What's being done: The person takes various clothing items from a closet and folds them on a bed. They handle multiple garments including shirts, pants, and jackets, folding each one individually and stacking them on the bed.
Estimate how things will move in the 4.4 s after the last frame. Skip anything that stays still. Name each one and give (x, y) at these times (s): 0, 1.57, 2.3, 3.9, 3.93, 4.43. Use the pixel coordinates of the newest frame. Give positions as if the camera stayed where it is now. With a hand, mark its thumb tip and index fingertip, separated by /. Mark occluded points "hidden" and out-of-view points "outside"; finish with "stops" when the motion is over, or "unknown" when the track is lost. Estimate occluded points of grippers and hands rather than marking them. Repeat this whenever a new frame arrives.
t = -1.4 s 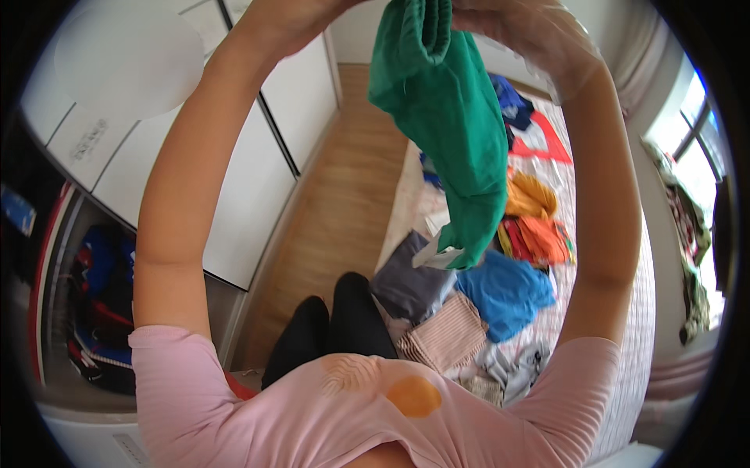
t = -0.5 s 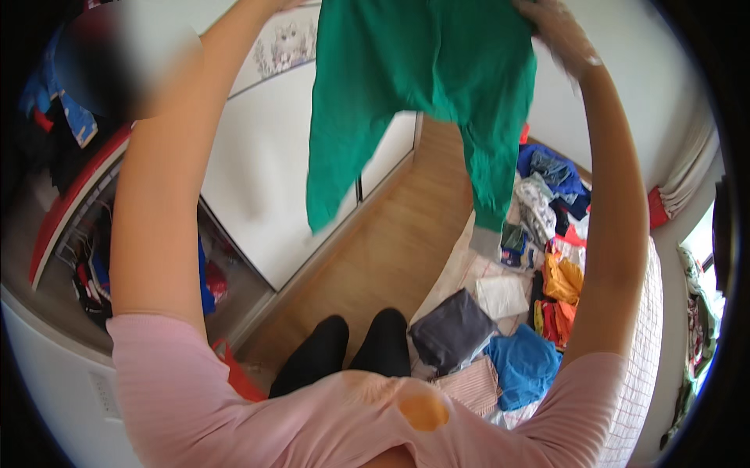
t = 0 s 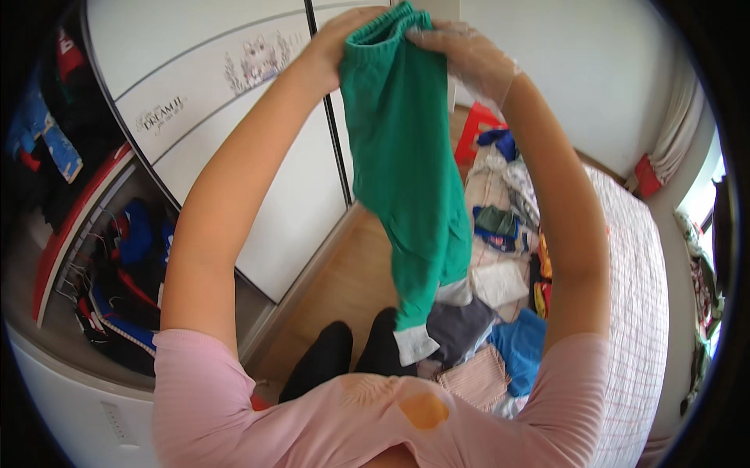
green pants: (408, 170) (544, 208) (400, 318) hidden hidden hidden
brown striped shirt: (475, 379) (475, 379) (475, 379) (514, 396) (511, 392) (487, 374)
left hand: (377, 11)/(394, 12) (379, 267)/(412, 272) (399, 294)/(398, 266) (427, 373)/(428, 372) (430, 375)/(430, 375) (453, 397)/(451, 385)
right hand: (412, 36)/(406, 38) (610, 104)/(603, 102) (408, 321)/(405, 305) (506, 412)/(513, 401) (503, 406)/(510, 395) (477, 392)/(499, 395)

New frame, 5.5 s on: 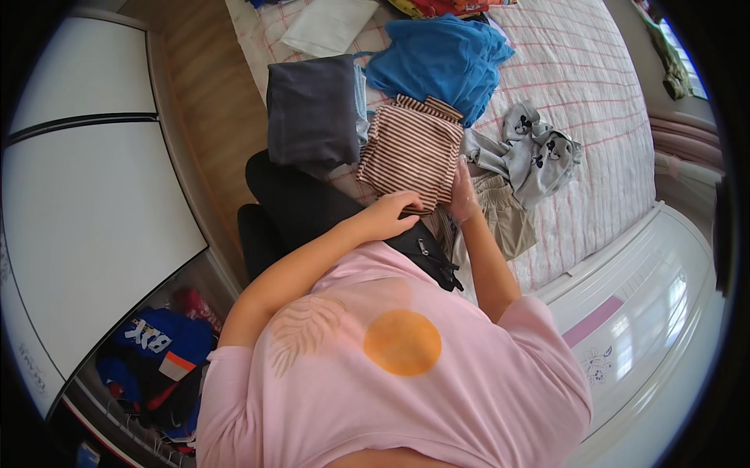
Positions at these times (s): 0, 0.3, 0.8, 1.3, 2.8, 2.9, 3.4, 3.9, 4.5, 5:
brown striped shirt: (412, 152) (412, 157) (414, 141) (344, 133) (215, 138) (218, 141) (259, 156) (346, 151) hidden (31, 263)
left hand: (415, 220)/(419, 209) (369, 189)/(370, 182) (381, 141)/(386, 129) (274, 103)/(306, 102) (133, 203)/(119, 191) (139, 204)/(122, 188) (182, 224)/(174, 207) (217, 206)/(223, 204) (123, 82)/(155, 68) (102, 45)/(118, 14)
right hand: (451, 161)/(436, 159) (444, 163)/(460, 155) (432, 132)/(428, 112) (436, 108)/(422, 95) (527, 47)/(513, 41) (531, 49)/(517, 41) (557, 65)/(543, 56) (573, 91)/(565, 76) outside outside

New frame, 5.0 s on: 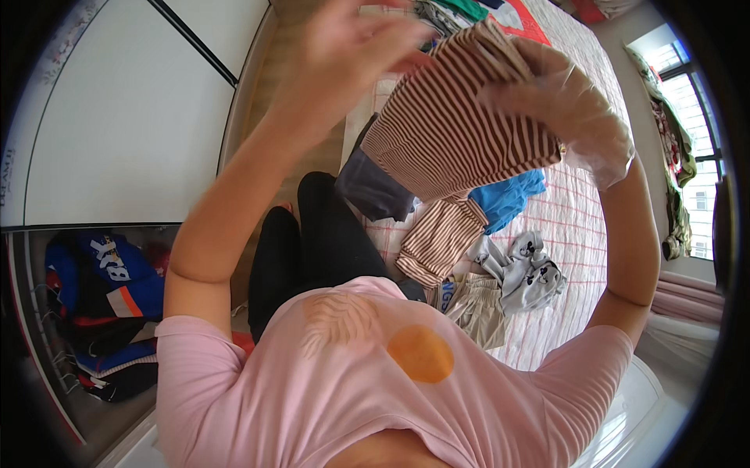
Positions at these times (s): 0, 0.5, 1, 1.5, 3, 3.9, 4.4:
brown striped shirt: (457, 123) (446, 114) (410, 191) (391, 165) (278, 189) (215, 186) (217, 169)
brown striped pants: (441, 240) (441, 240) (441, 240) (441, 240) (383, 168) (393, 181) (397, 172)
left hand: (415, 41)/(406, 20) (352, 157)/(365, 118) (442, 227)/(445, 202) (363, 160)/(362, 157) (262, 184)/(273, 179) (199, 191)/(206, 190) (227, 178)/(221, 172)
right hand: (486, 97)/(488, 60) (509, 128)/(506, 90) (468, 245)/(465, 234) (401, 173)/(402, 170) (409, 157)/(427, 133) (403, 162)/(414, 151) (363, 123)/(359, 103)

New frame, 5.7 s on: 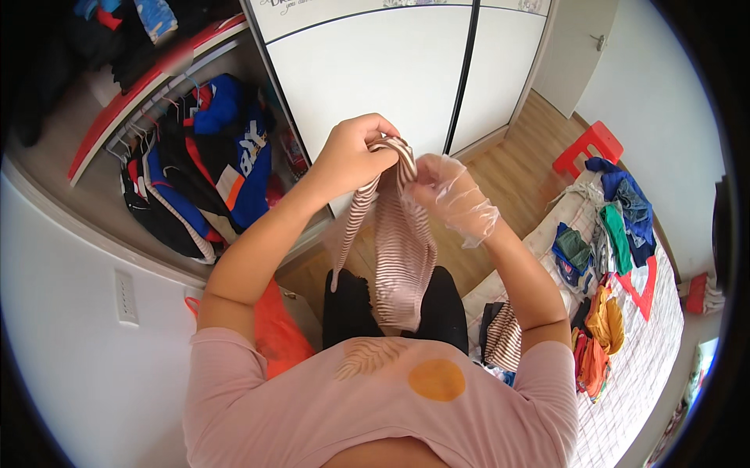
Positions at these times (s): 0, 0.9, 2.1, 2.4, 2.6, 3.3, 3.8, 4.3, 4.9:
brown striped shirt: (393, 228) (404, 169) (388, 141) (389, 137) (393, 143) (407, 162) (427, 225) (414, 239) (366, 194)
left hand: (387, 151)/(391, 142) (320, 113)/(335, 114) (296, 50)/(305, 48) (298, 60)/(307, 58) (289, 59)/(299, 55) (318, 103)/(323, 104) (406, 152)/(420, 169) (402, 180)/(402, 156) (308, 43)/(345, 55)
right hand: (409, 185)/(410, 176) (474, 119)/(460, 122) (501, 59)/(489, 62) (500, 69)/(489, 70) (498, 69)/(487, 68) (489, 94)/(479, 97) (427, 158)/(420, 159) (420, 198)/(416, 179) (407, 257)/(406, 232)

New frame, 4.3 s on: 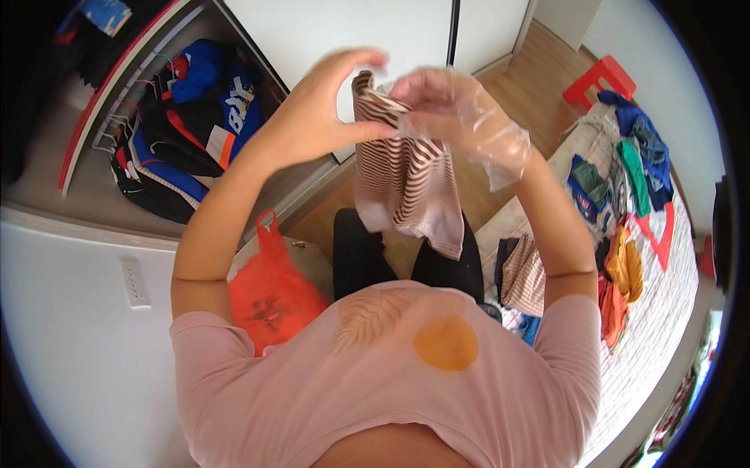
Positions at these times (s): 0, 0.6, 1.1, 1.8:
brown striped shirt: (404, 170) (339, 123) (322, 118) (338, 124)
left hand: (382, 102)/(379, 75) outside unknown
right hand: (405, 120)/(398, 99) (404, 192)/(400, 163) (416, 200)/(420, 190) (440, 186)/(449, 184)

